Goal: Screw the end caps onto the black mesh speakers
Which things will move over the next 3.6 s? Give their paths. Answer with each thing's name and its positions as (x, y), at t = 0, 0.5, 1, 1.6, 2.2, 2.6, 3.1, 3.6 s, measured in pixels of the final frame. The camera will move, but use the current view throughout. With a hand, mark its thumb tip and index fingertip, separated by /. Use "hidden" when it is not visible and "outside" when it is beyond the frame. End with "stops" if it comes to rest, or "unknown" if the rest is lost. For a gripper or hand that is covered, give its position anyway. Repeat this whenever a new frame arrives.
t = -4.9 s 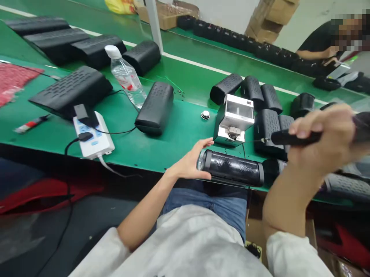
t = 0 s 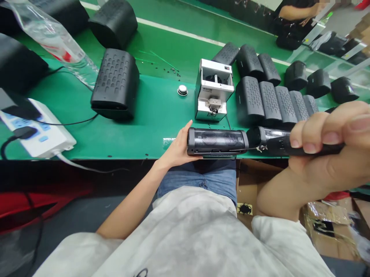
black electric screwdriver: hidden (297, 119) (283, 126) (286, 129) outside (294, 1) (316, 19) outside
black mesh speaker: (217, 142) (202, 146) (197, 144) (202, 145) (215, 144) (215, 144) (215, 144) (211, 142)
left hand: (203, 159)/(191, 121) (197, 153)/(187, 122) (195, 150)/(183, 121) (192, 152)/(183, 123) (199, 158)/(189, 122) (200, 159)/(190, 122) (199, 158)/(190, 121) (199, 156)/(186, 120)

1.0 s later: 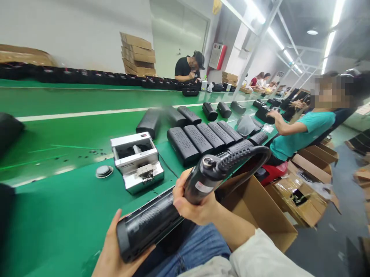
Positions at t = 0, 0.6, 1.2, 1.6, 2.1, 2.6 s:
black electric screwdriver: (199, 182) (202, 183) (199, 159) (146, 117) (165, 124) (244, 162)
black mesh speaker: (151, 225) (159, 220) (173, 208) (172, 209) (172, 208) (168, 208)
left hand: (149, 239)/(119, 211) (147, 243)/(120, 215) (158, 245)/(125, 210) (159, 247)/(126, 211) (159, 245)/(126, 210) (157, 242)/(123, 209)
right hand: (162, 220)/(176, 194) (172, 212)/(179, 200) (167, 166)/(183, 139) (112, 137)/(134, 123) (132, 145)/(149, 129) (225, 164)/(233, 149)

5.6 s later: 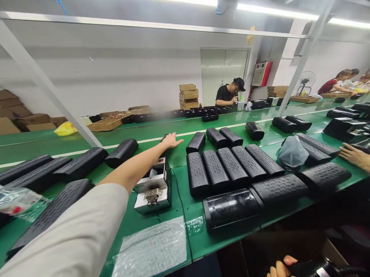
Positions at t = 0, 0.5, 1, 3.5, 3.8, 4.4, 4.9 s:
black electric screwdriver: hidden hidden outside (47, 222) (49, 218) (56, 213) (112, 181)
black mesh speaker: (196, 142) (186, 132) (175, 121) (224, 236) (223, 236) (224, 233) (220, 236)

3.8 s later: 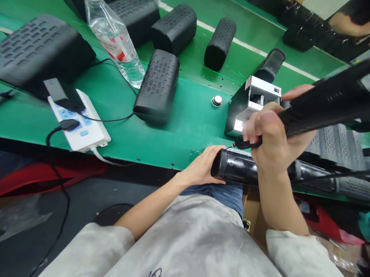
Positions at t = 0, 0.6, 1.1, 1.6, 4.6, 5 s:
black electric screwdriver: (309, 109) (310, 106) outside outside hidden (366, 149)
right hand: (260, 112)/(284, 102) (251, 112)/(268, 108) outside (345, 85)/outside unknown

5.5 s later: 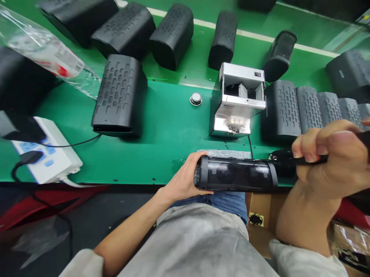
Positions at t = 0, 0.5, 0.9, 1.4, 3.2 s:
black electric screwdriver: (347, 150) outside outside outside hidden
left hand: (214, 194)/(208, 152) (214, 191)/(206, 151) (213, 190)/(205, 151) (211, 186)/(204, 149) (212, 185)/(203, 149)

